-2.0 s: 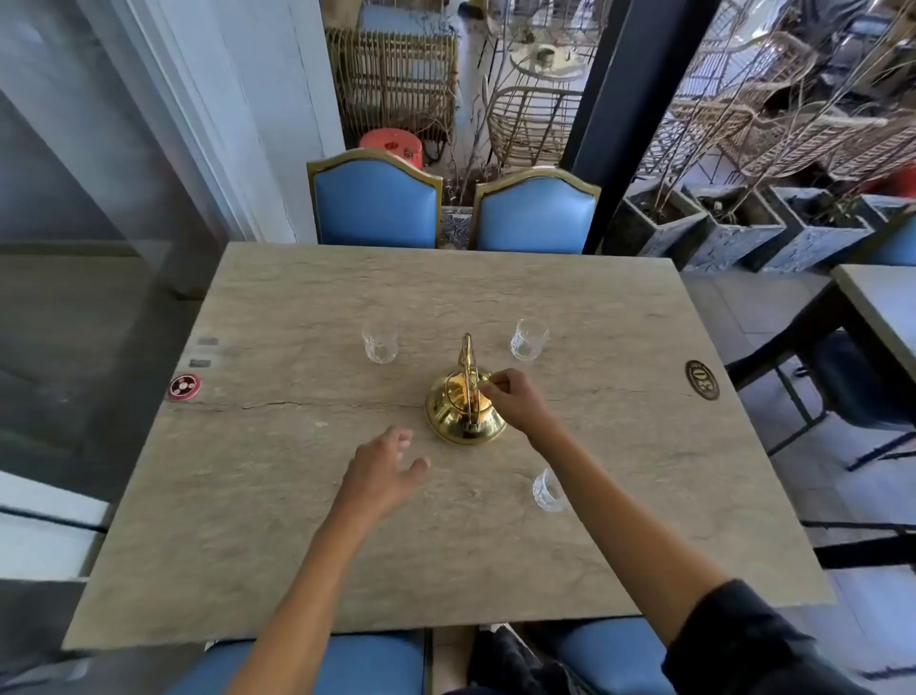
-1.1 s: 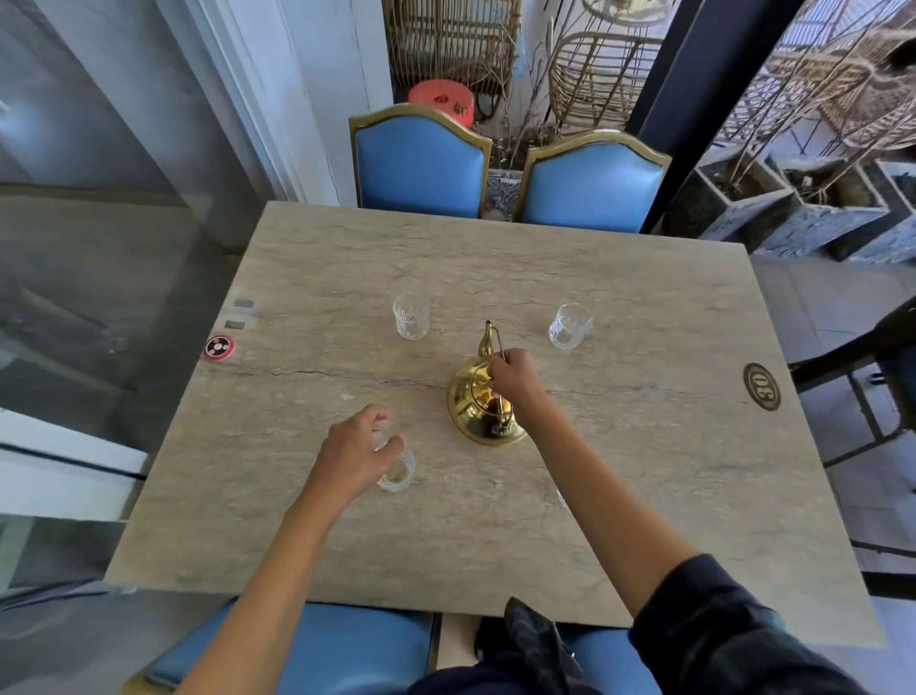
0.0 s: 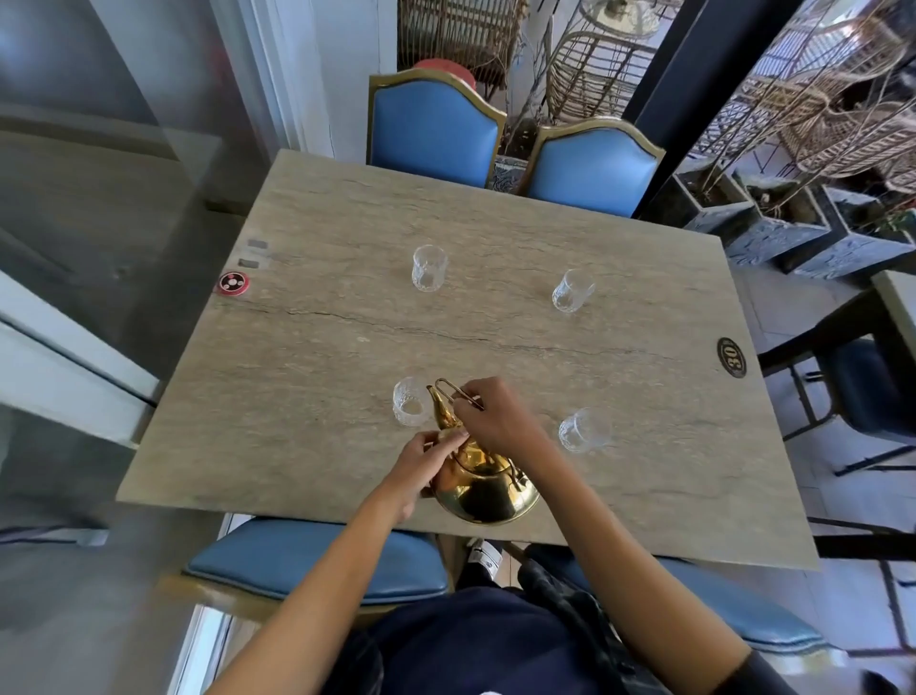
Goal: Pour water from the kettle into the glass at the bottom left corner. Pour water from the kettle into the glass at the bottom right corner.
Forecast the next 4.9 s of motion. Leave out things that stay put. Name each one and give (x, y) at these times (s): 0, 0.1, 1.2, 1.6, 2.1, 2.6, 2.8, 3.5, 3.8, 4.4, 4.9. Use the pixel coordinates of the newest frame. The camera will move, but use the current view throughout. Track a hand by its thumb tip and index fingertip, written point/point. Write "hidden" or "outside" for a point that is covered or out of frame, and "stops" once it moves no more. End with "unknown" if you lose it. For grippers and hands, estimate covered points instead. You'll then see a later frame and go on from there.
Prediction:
golden kettle: (484, 474) (483, 474) (491, 475) (492, 475) (493, 477) (492, 479) (492, 480) (483, 485) (471, 485) (507, 488) (602, 523)
left hand: (465, 432)/(452, 438) (467, 428)/(456, 440) (471, 427)/(476, 460) (471, 427)/(476, 460) (472, 429)/(477, 462) (472, 429)/(478, 463) (471, 429)/(479, 463) (465, 433)/(469, 470) (459, 437)/(455, 459) (507, 446)/(482, 432) (608, 473)/(573, 461)
right hand: (459, 401)/(455, 413) (459, 399)/(453, 409) (454, 394)/(460, 405) (454, 393)/(459, 403) (454, 396)/(461, 410) (453, 397)/(459, 410) (451, 397)/(458, 410) (448, 401)/(459, 418) (453, 406)/(453, 419) (523, 421)/(515, 432) (637, 454)/(624, 469)

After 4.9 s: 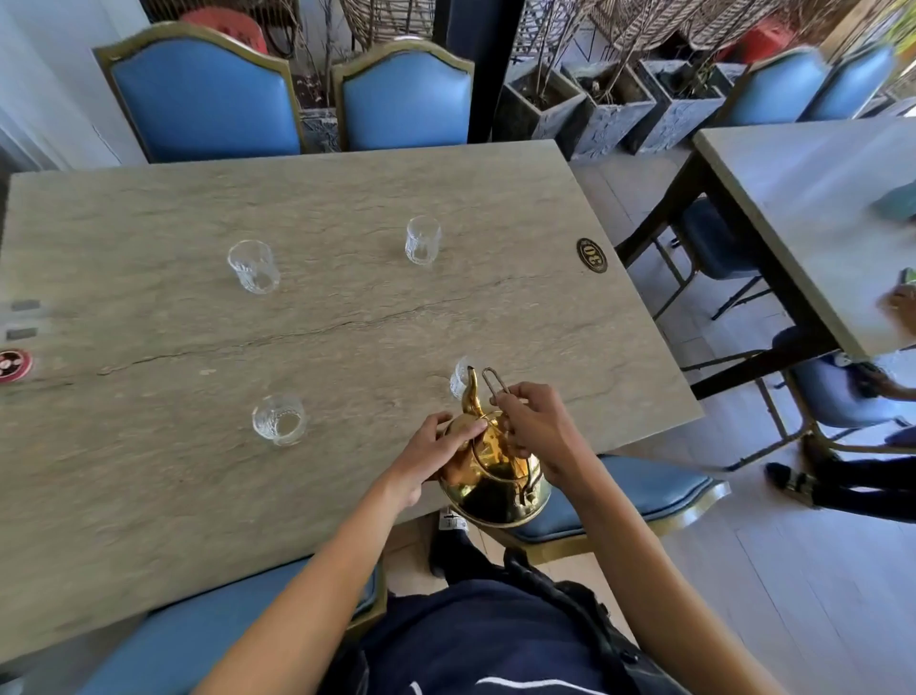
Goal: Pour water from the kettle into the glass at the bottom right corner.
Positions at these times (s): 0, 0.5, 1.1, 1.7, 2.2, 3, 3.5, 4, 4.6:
golden kettle: (494, 471) (531, 464) stops
left hand: (485, 422)/(460, 417) (521, 408)/(500, 424) (517, 407)/(517, 446) (516, 407)/(511, 450) (516, 410)/(512, 447) (515, 407)/(506, 448) (518, 406)/(510, 448) (524, 404)/(514, 444) (518, 411)/(515, 451)
right hand: (500, 397)/(496, 414) (530, 376)/(523, 365) (524, 371)/(517, 361) stops

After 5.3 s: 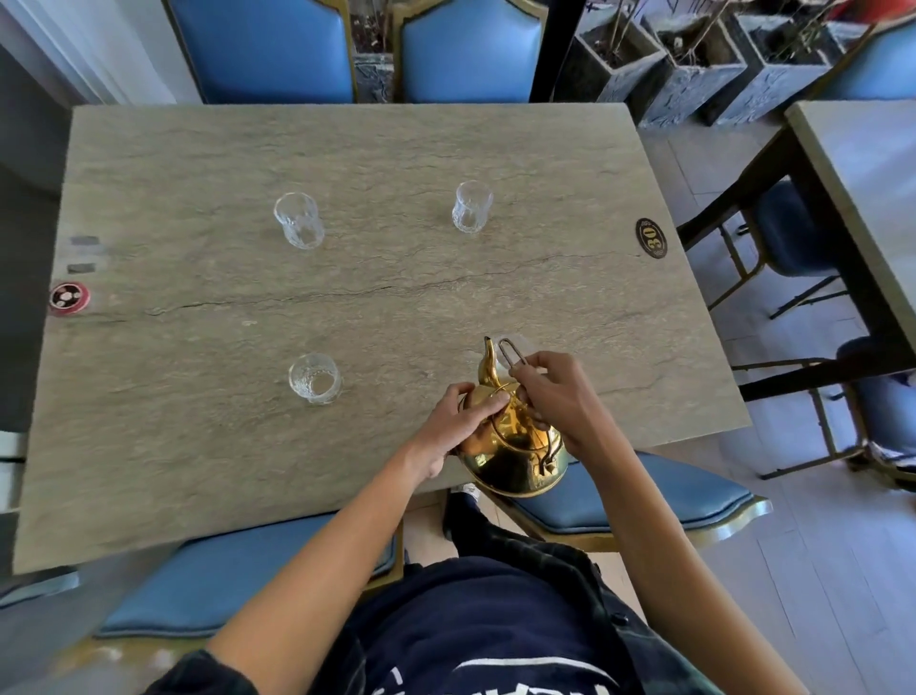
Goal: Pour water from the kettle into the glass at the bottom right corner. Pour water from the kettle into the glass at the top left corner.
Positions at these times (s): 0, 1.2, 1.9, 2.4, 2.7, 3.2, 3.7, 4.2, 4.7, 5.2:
golden kettle: (511, 443) (348, 269) (350, 259) (355, 255) (355, 252) (354, 252) (356, 247) (355, 247) (355, 250) (344, 263)
left hand: (508, 394)/(482, 389) (313, 215)/(323, 251) (317, 218)/(337, 257) (320, 213)/(343, 257) (320, 210)/(344, 254) (320, 211)/(342, 254) (319, 207)/(342, 252) (316, 206)/(339, 252) (314, 211)/(337, 255) (312, 218)/(329, 255)
right hand: (517, 368)/(513, 382) (310, 186)/(310, 206) (311, 184)/(313, 200) (308, 178)/(313, 195) (311, 176)/(311, 190) (312, 176)/(312, 191) (311, 172)/(312, 188) (307, 168)/(307, 184) (310, 173)/(308, 190) (313, 183)/(314, 202)

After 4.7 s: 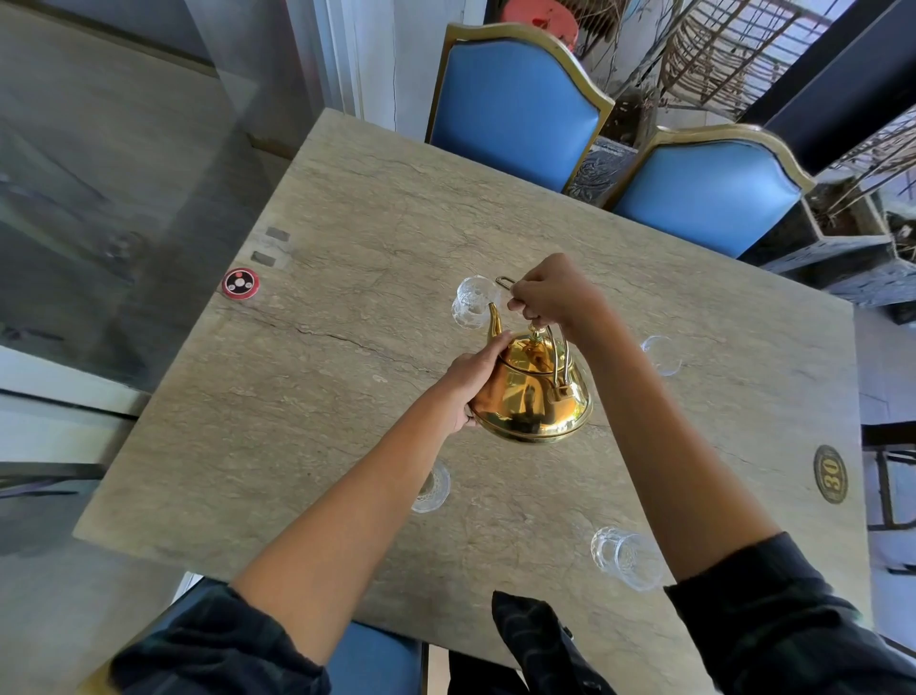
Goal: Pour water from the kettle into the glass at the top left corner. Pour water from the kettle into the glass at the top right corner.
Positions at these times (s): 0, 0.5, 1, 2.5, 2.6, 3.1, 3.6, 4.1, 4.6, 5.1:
golden kettle: (530, 387) (511, 392) (509, 410) (715, 463) (715, 463) (718, 462) (727, 466) (731, 463) (735, 460) (743, 463)
left hand: (510, 331)/(501, 368) (502, 334)/(493, 365) (511, 358)/(481, 351) (713, 411)/(695, 435) (711, 412)/(692, 436) (719, 413)/(688, 436) (726, 414)/(695, 439) (733, 412)/(698, 436) (737, 408)/(702, 431) (748, 410)/(710, 436)
right hand: (526, 297)/(515, 311) (522, 304)/(513, 322) (534, 334)/(527, 353) (748, 381)/(739, 393) (745, 381)/(738, 391) (749, 382)/(733, 391) (753, 382)/(746, 393) (751, 375)/(738, 384) (757, 369)/(743, 380) (760, 363)/(752, 378)

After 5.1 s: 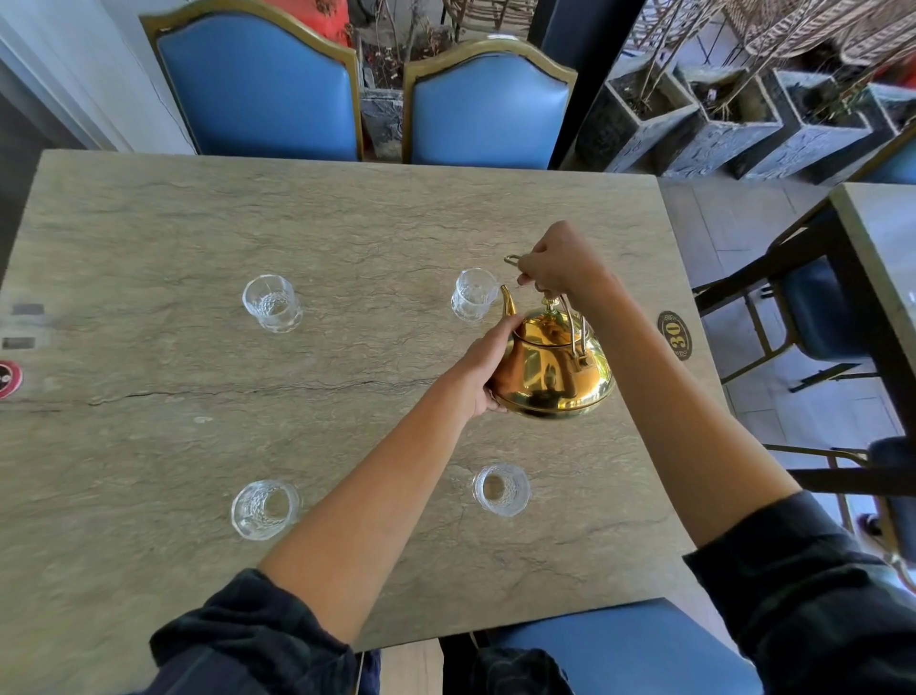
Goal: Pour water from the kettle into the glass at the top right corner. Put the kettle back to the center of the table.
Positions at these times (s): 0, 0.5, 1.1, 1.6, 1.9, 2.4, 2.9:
golden kettle: (548, 363) (545, 364) (540, 366) (517, 368) (488, 377) (392, 442) (381, 435)
left hand: (531, 312)/(527, 347) (526, 317)/(524, 352) (523, 322)/(521, 356) (511, 324)/(497, 332) (477, 338)/(452, 321) (380, 399)/(362, 416) (371, 406)/(363, 415)
right hand: (524, 264)/(526, 281) (519, 272)/(522, 283) (519, 277)/(522, 289) (518, 293)/(520, 317) (495, 308)/(492, 330) (403, 395)/(390, 410) (383, 396)/(369, 415)

